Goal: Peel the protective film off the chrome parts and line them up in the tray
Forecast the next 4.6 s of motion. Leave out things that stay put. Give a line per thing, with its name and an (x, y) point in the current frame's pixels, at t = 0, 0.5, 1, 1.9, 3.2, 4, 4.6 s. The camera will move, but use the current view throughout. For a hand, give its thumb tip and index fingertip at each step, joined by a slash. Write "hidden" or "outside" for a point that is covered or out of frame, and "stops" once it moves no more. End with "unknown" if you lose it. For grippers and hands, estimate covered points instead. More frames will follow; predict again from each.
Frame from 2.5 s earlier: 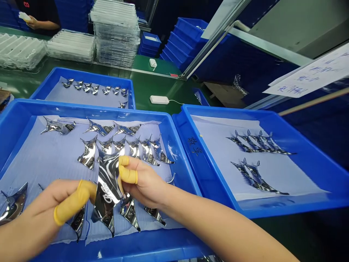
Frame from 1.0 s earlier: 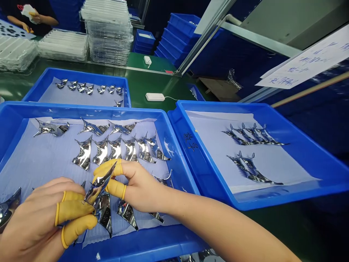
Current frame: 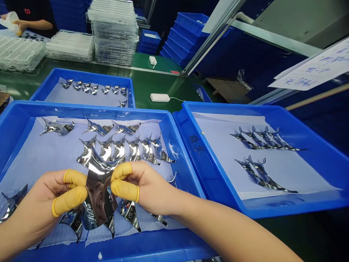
curved chrome part: (100, 189) (108, 183) (107, 181) (66, 148) (65, 155) (62, 152) (62, 152)
curved chrome part: (127, 129) (127, 129) (127, 129) (127, 129) (120, 120) (106, 176) (107, 194)
left hand: (88, 189)/(91, 194) (91, 190)/(105, 189) (93, 188)/(102, 189) (74, 149)/(65, 150) (81, 169)/(86, 160) (86, 197)/(100, 181) (82, 180)/(94, 173)
right hand: (106, 192)/(113, 190) (108, 207)/(121, 214) (112, 201)/(117, 210) (128, 149)/(122, 146) (131, 128)/(128, 130) (112, 202)/(107, 199) (112, 199)/(112, 210)

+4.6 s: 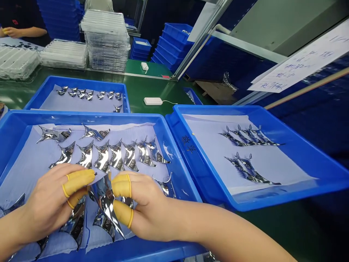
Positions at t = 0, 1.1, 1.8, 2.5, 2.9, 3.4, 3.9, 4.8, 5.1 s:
curved chrome part: (106, 198) (109, 183) (107, 185) (103, 195) (99, 196) (96, 202) (95, 195) (98, 192) (97, 200)
left hand: (81, 187)/(93, 178) (82, 206)/(95, 206) (84, 210)/(95, 217) (63, 246)/(87, 220) (76, 196)/(93, 193) (81, 201)/(87, 209) (85, 188)/(87, 196) (84, 230)/(83, 236) (86, 224)/(86, 238)
right hand: (110, 202)/(111, 212) (117, 181)/(119, 183) (115, 172)/(119, 180) (102, 180)/(110, 183) (106, 186)/(113, 189) (103, 192)/(111, 196) (103, 191)/(102, 191) (96, 202)/(99, 202) (99, 199)/(96, 207)

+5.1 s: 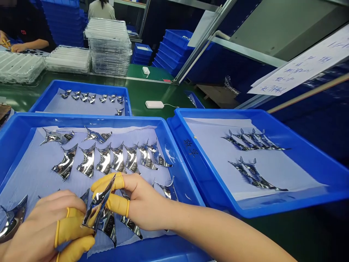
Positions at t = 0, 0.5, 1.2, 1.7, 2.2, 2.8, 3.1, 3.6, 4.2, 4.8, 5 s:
curved chrome part: (100, 202) (95, 207) (50, 152) (50, 164) stops
curved chrome part: (98, 135) (98, 135) (98, 135) (95, 138) (93, 150) (87, 180) (97, 185) (103, 192) (103, 193) (105, 184) (105, 183)
left hand: (89, 225)/(89, 239) (86, 222)/(81, 228) (54, 159)/(45, 162) (55, 154)/(51, 155) (30, 143)/(34, 135) (84, 199)/(90, 179) (80, 205)/(94, 194) (80, 201)/(96, 188) (79, 197)/(96, 185) (80, 200)/(95, 196) (81, 203)/(97, 200)
right hand: (102, 201)/(98, 208) (97, 202)/(108, 203) (106, 184)/(101, 178) (105, 137)/(104, 138) unknown

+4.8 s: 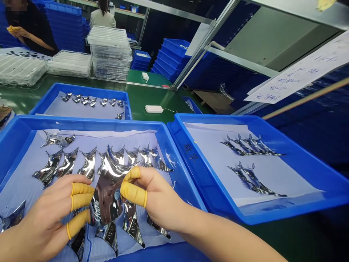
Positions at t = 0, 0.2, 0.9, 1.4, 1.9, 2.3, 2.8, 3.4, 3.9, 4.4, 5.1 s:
curved chrome part: (108, 189) (108, 189) (104, 199) (99, 206) (94, 204) (95, 200) (97, 202) (103, 200) (90, 206) (41, 146) (28, 170)
curved chrome part: (58, 140) (58, 140) (58, 140) (58, 140) (58, 140) (58, 140) (58, 140) (58, 140) (58, 140) (58, 140) (51, 138)
left hand: (81, 207)/(97, 202) (82, 210)/(99, 206) (72, 234)/(82, 205) (69, 219)/(89, 219) (84, 200)/(93, 196) (83, 195)/(91, 194) (91, 193)/(94, 197) (89, 226)/(97, 233) (84, 210)/(80, 216) (36, 162)/(33, 165) (35, 149)/(27, 147)
right hand: (111, 194)/(119, 189) (112, 189)/(120, 186) (101, 184)/(110, 187) (105, 185)/(108, 193) (97, 195)/(110, 200) (99, 197)/(106, 197) (104, 198)/(101, 197) (99, 199)/(94, 203) (97, 199)/(100, 200) (95, 194)/(95, 189) (58, 141)/(63, 137)

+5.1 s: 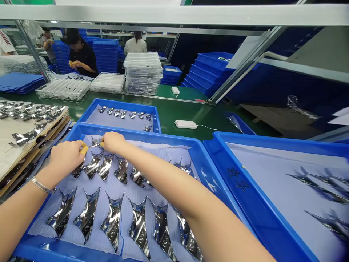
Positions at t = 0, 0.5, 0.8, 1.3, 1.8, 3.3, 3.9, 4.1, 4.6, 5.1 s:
curved chrome part: (97, 142) (93, 142) (114, 136) (156, 187) (160, 202) (162, 210) (159, 194) (161, 192) (152, 201) (149, 192)
left hand: (87, 149)/(81, 147) (86, 148)/(86, 145) (95, 148)/(90, 135) (138, 208)/(145, 191) (142, 212)/(145, 203) (134, 210)/(144, 196) (131, 211)/(145, 206) (133, 214)/(145, 220) (118, 231)/(131, 212) (133, 192)/(133, 205)
right hand: (101, 145)/(104, 143) (90, 147)/(94, 143) (120, 145)/(118, 148) (157, 209)/(155, 211) (160, 216)/(160, 223) (163, 214)/(172, 230) (165, 196)/(170, 202) (167, 190)/(170, 195) (150, 189)/(154, 193) (150, 190)/(155, 194)

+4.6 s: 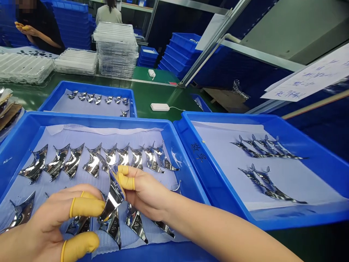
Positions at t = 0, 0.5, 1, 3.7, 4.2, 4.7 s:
curved chrome part: (111, 195) (107, 187) (107, 194) hidden hidden hidden
left hand: (81, 231)/(92, 209) (93, 187)/(96, 199) (97, 190)/(98, 196) unknown
right hand: (110, 181)/(120, 182) (109, 182)/(118, 184) (110, 191)/(114, 195) (202, 129)/(203, 129) (181, 213)/(175, 210) (168, 196)/(170, 210)

